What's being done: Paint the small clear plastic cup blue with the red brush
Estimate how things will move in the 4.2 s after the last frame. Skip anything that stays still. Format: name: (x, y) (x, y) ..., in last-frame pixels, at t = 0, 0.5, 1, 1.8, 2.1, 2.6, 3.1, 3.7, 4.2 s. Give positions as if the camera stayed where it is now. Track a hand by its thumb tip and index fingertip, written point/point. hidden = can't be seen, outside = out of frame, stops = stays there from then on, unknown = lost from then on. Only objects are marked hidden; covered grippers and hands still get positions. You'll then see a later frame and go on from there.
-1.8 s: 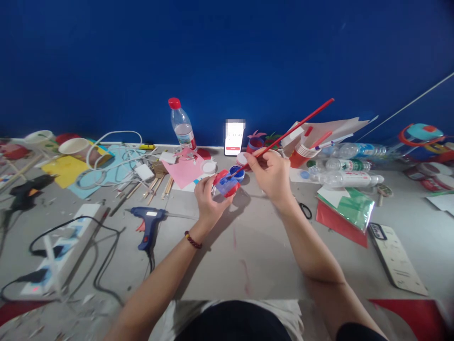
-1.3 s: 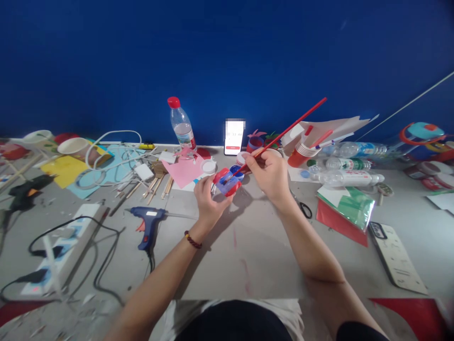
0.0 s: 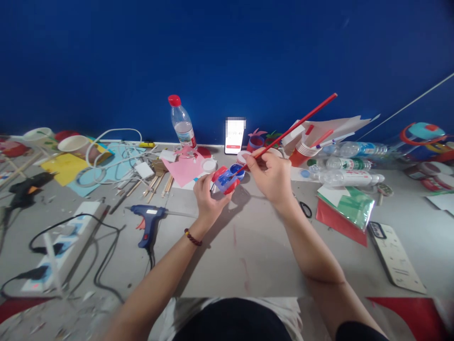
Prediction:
long red paintbrush: (287, 132) (277, 139) (274, 146) (287, 131) (284, 137) (291, 129) (274, 145) (290, 130) (281, 135)
right hand: (245, 156)/(248, 168) (242, 159)/(246, 171) (235, 168)/(235, 180) (247, 156)/(251, 168) (239, 165)/(240, 178) (251, 153)/(255, 166) (239, 165)/(239, 173) (245, 157)/(248, 168) (244, 158)/(247, 167)

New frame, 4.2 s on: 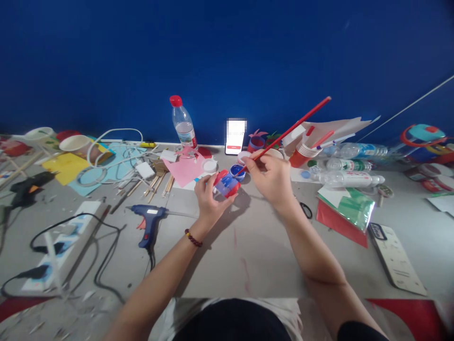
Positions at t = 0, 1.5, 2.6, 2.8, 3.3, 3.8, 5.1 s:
long red paintbrush: (283, 135) (263, 155) (270, 152) (278, 147) (300, 136) (277, 156) (291, 151)
left hand: (235, 192)/(217, 174) (232, 192)/(212, 168) (232, 191)/(211, 168) (232, 192)/(210, 169) (228, 191)/(207, 173) (232, 190)/(210, 170) (230, 191)/(213, 171)
right hand: (246, 158)/(249, 167) (228, 171)/(228, 181) (230, 169)/(231, 178) (234, 165)/(234, 177) (251, 152)/(254, 165) (235, 167)/(234, 174) (237, 165)/(236, 174)

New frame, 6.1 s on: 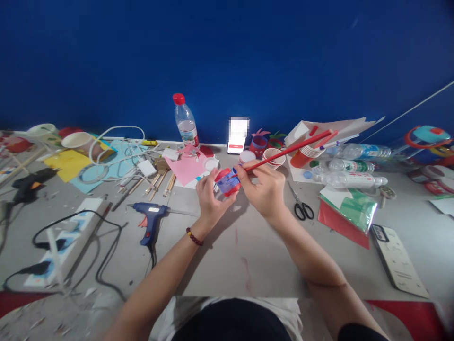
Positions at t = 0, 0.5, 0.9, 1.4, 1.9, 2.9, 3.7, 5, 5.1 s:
long red paintbrush: (281, 154) (282, 146) (264, 165) (265, 157) (282, 146) (261, 158) (266, 152) (263, 151) (260, 152)
right hand: (240, 167)/(240, 176) (244, 162)/(244, 172) (233, 171)/(232, 178) (231, 172)/(229, 183) (238, 165)/(239, 175) (231, 174)/(230, 182) (236, 169)/(238, 179) (232, 174)/(233, 186) (233, 172)/(234, 185)

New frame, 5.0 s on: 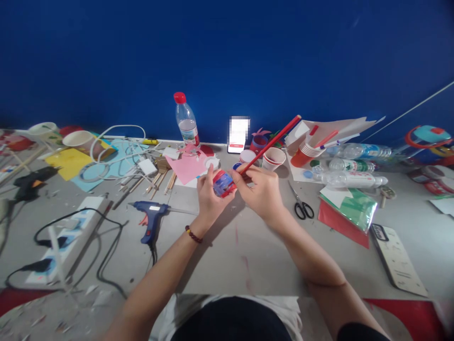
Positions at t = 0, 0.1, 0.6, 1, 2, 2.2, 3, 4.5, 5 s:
long red paintbrush: (265, 149) (262, 150) (262, 150) (265, 149) (277, 141) (271, 143) (265, 153) (271, 148) (287, 145)
right hand: (233, 171)/(234, 184) (234, 170)/(236, 182) (236, 170)/(235, 180) (234, 169)/(234, 181) (241, 161)/(243, 171) (238, 162)/(243, 173) (234, 172)/(233, 184) (240, 163)/(239, 172) (244, 160)/(242, 170)

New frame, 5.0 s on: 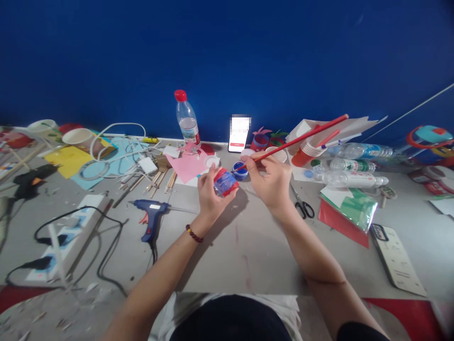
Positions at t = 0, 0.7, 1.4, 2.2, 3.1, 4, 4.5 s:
small clear plastic cup with red and blue paint: (226, 183) (227, 183) (228, 183) (229, 178) (238, 181) stops
long red paintbrush: (289, 144) (290, 145) (277, 151) (265, 175) (259, 189) (335, 145) (314, 156)
left hand: (234, 187)/(215, 164) (236, 188)/(218, 164) (236, 188)/(218, 165) (234, 194)/(207, 170) (240, 199)/(221, 167) (242, 191)/(228, 169) (241, 191)/(229, 169)
right hand: (245, 159)/(243, 169) (241, 164)/(238, 174) (238, 167)/(236, 173) (243, 187)/(244, 162) (244, 193)/(237, 172) (299, 149)/(282, 156) (273, 163)/(267, 170)

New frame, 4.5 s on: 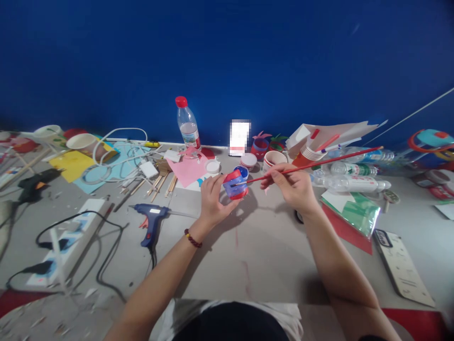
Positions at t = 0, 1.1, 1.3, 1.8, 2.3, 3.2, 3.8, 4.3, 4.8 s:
long red paintbrush: (311, 165) (328, 179) (328, 181) (328, 168) (316, 177) (321, 187) (330, 169) (322, 188) (325, 175)
right hand: (271, 172)/(266, 177) (269, 179)/(263, 186) (266, 183)/(260, 188) (278, 170)/(273, 177) (263, 181)/(258, 187) (265, 184)/(259, 190) (276, 173)/(270, 180) (264, 187)/(257, 193) (272, 176)/(266, 182)

